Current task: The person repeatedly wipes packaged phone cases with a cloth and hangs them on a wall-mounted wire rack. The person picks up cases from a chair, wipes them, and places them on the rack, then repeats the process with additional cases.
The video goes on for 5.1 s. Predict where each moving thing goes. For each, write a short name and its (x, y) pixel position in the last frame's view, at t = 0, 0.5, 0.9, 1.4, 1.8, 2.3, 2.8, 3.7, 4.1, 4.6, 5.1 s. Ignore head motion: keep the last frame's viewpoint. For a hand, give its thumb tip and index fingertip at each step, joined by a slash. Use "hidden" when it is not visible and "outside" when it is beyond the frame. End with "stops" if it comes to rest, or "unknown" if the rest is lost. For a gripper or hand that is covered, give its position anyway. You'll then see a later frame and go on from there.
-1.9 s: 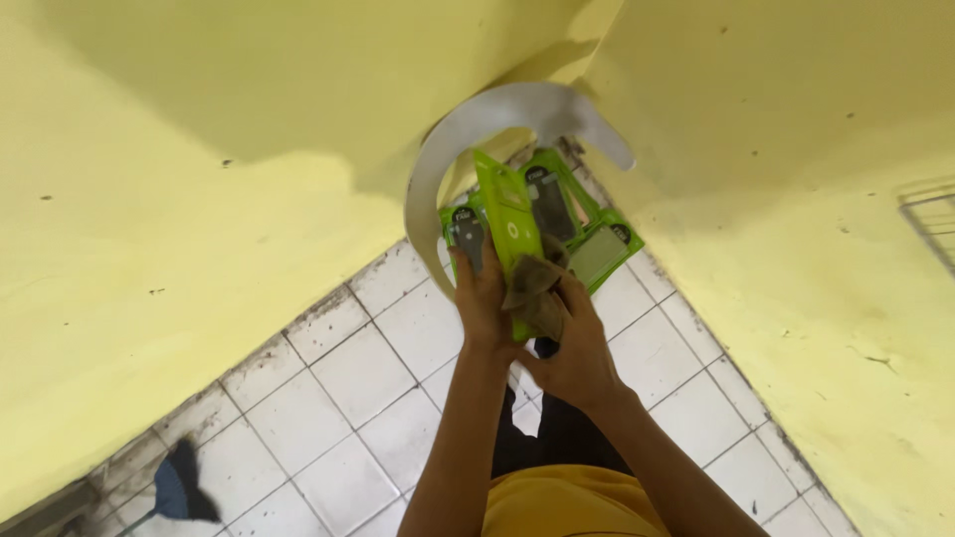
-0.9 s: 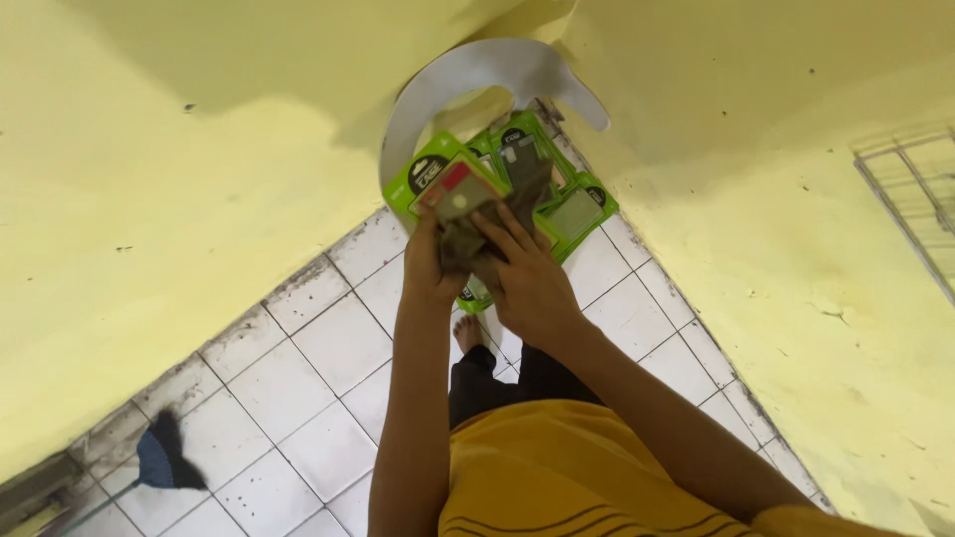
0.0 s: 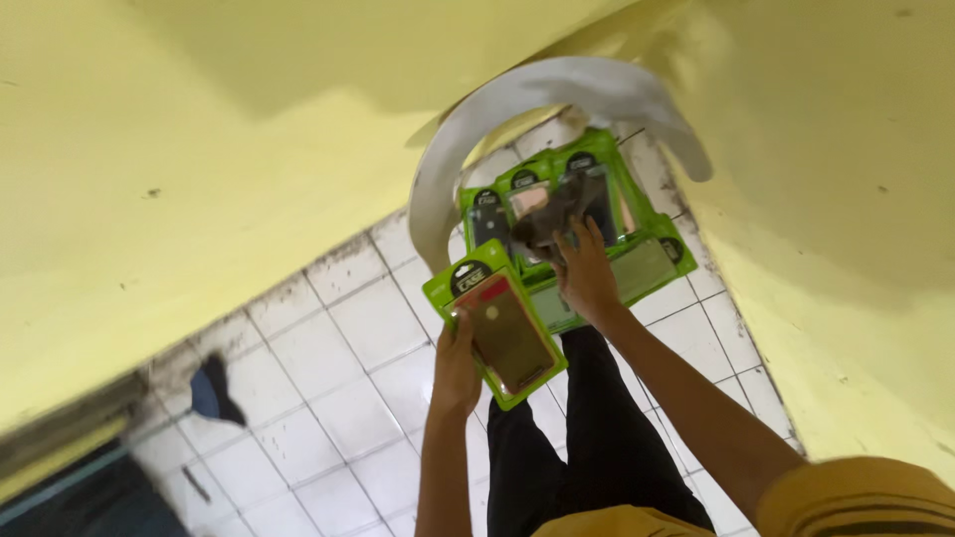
dark brown cloth: (552, 218) (548, 233) (548, 233) (548, 233) (548, 233) (548, 233) (548, 233) (548, 233) (559, 201) (755, 280) (809, 316)
packaged grey case with red trim: (497, 325) (769, 399) hidden hidden hidden hidden hidden hidden hidden hidden hidden
packaged pale green case: (642, 267) (642, 267) (642, 267) (642, 267) (642, 267) (642, 267) (642, 267) (642, 267) (642, 267) (641, 268) (667, 300)
left hand: (458, 307)/(477, 293) (752, 325)/(766, 333) outside unknown
right hand: (556, 263)/(556, 231) (741, 427)/(738, 409) outside unknown

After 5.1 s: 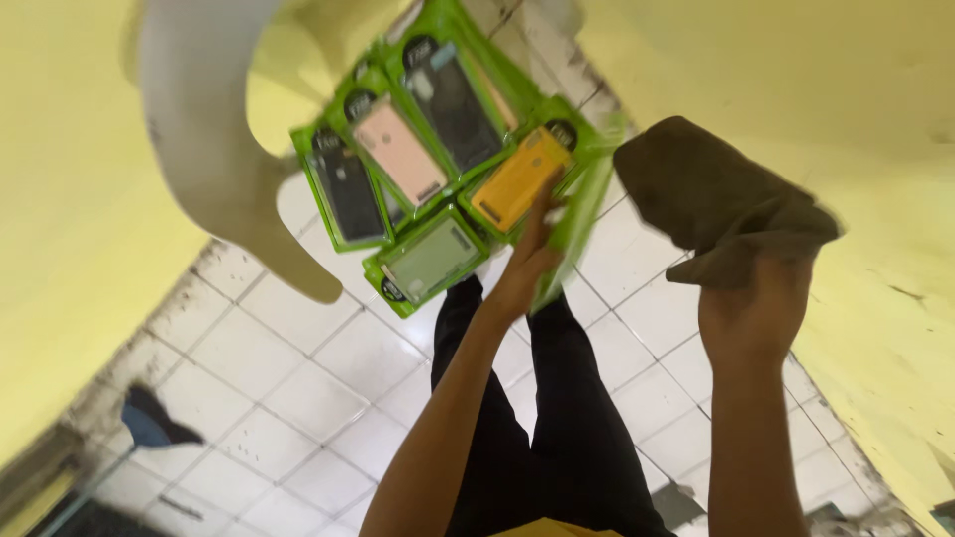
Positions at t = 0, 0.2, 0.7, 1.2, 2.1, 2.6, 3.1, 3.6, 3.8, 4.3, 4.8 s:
dark brown cloth: (719, 201) (735, 245) (553, 482) (789, 462) (479, 393) (479, 270) (480, 342) stops
packaged pale green case: (579, 216) (605, 244) (513, 235) (567, 245) (372, 225) (396, 401) (566, 359) hidden hidden hidden hidden
left hand: (564, 265)/(551, 196) (580, 312)/(593, 259) (449, 275)/(558, 260) (534, 277)/(543, 215) (263, 204)/(296, 164) (324, 389)/(357, 355) (527, 326)/(538, 305) unknown
right hand: (768, 235)/(760, 199) (651, 279)/(702, 207) (527, 474)/(492, 421) (655, 397)/(685, 326) (495, 416)/(462, 359) (499, 257)/(494, 237) (627, 367)/(608, 340) outside unknown

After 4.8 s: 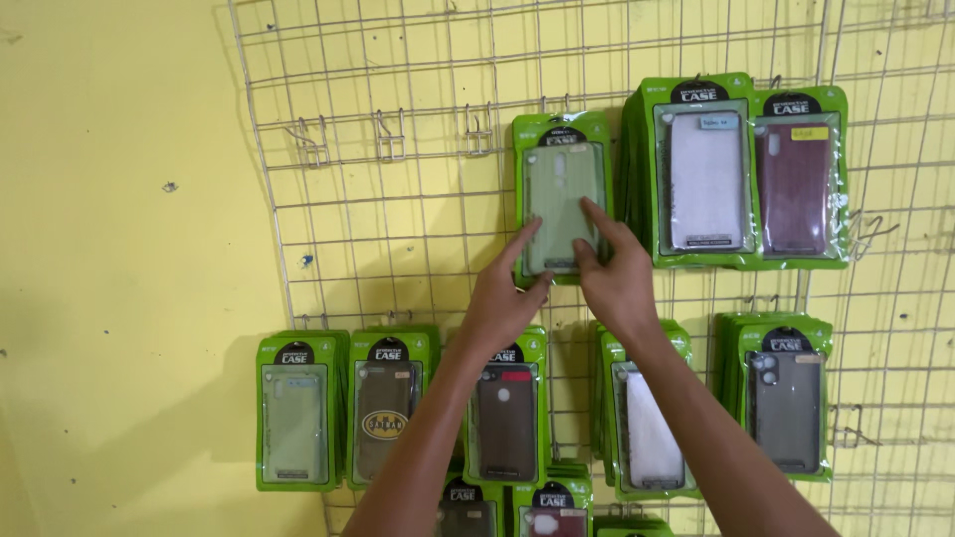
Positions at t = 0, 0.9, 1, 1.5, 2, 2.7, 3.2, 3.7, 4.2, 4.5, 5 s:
left hand: (551, 277)/(539, 213) (530, 318)/(513, 266) (515, 344)/(504, 299) outside outside outside outside outside outside outside outside
right hand: (578, 244)/(586, 197) (561, 318)/(576, 264) (567, 349)/(582, 294) outside outside outside outside outside outside outside outside

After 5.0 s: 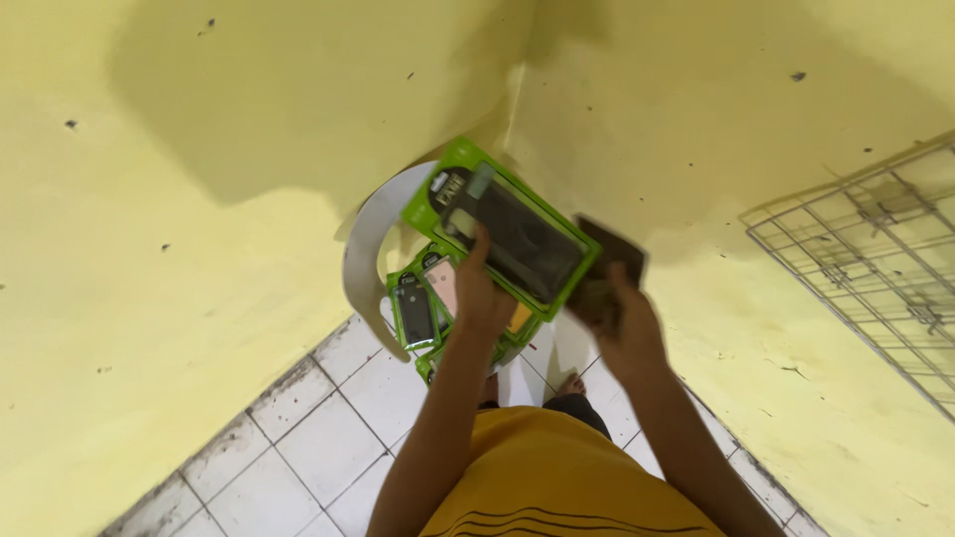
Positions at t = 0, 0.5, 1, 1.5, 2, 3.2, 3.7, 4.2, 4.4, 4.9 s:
dark brown cloth: (606, 272) (484, 235) (512, 279) (492, 258) (506, 269) stops
packaged black case with blue label: (503, 230) (486, 220) (382, 249) (449, 335) (594, 343) hidden hidden hidden hidden hidden
left hand: (479, 227)/(500, 213) (448, 227)/(487, 207) (337, 264)/(370, 242) (447, 341)/(448, 334) (592, 341)/(588, 326) unknown
right hand: (619, 258)/(599, 258) (489, 279)/(469, 230) (519, 307)/(517, 279) (505, 300)/(517, 267) (606, 379)/(601, 369) unknown

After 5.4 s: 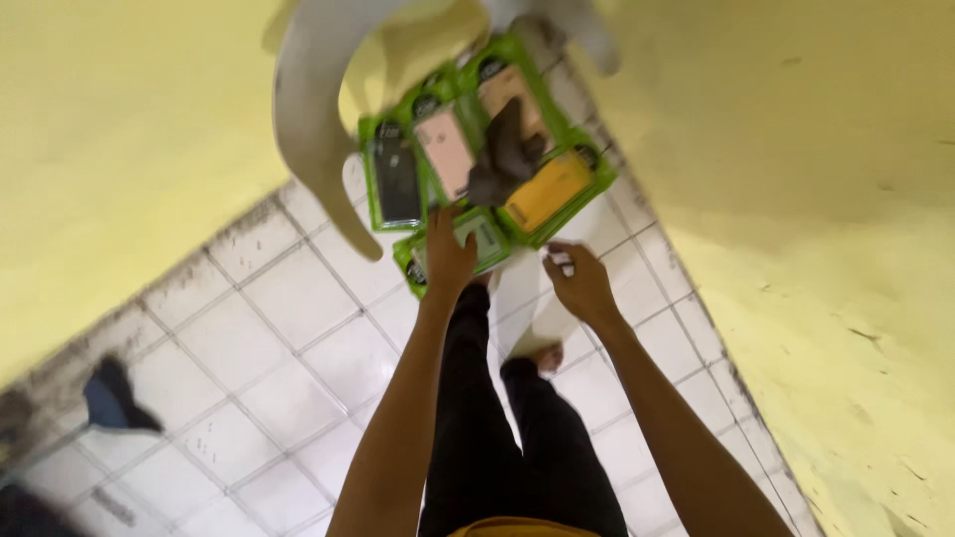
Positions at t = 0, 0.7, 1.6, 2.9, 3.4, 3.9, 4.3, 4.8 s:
dark brown cloth: (503, 155) (488, 138) (491, 202) (665, 299) (609, 217) (476, 244) (471, 216) (391, 274)
packaged pale green case: (460, 248) (431, 243) (518, 318) (526, 227) (532, 193) (477, 148) (357, 208) (432, 259)
left hand: (471, 235)/(461, 207) (473, 266)/(444, 209) (502, 267)/(535, 248) (462, 161)/(433, 87) (521, 185)/(569, 175) (427, 137)/(487, 146) (326, 226)/(345, 210) (399, 253)/(409, 247)
right hand: (546, 261)/(548, 240) (492, 156)/(482, 132) (499, 224)/(520, 170) (655, 246)/(643, 207) (546, 197)/(565, 122) (473, 271)/(449, 220) (478, 237)/(469, 203) (495, 226)/(502, 195)

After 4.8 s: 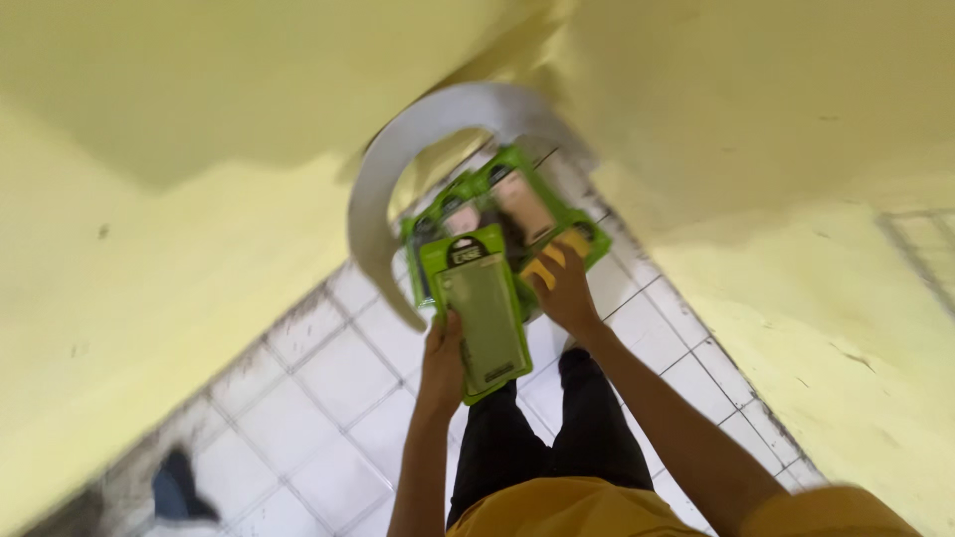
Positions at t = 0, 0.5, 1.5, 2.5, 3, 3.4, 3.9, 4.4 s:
dark brown cloth: (510, 236) (510, 236) (510, 236) (510, 236) (510, 236) (510, 236) (452, 208) (455, 224)
packaged pale green case: (479, 313) (817, 474) hidden hidden hidden hidden hidden hidden
packaged pink case: (461, 219) (461, 219) (461, 219) (461, 219) (461, 219) (461, 219) (461, 219) (420, 193)
left hand: (449, 311)/(455, 303) (797, 451)/(806, 456) unknown
right hand: (533, 274)/(536, 244) outside/(805, 495) unknown

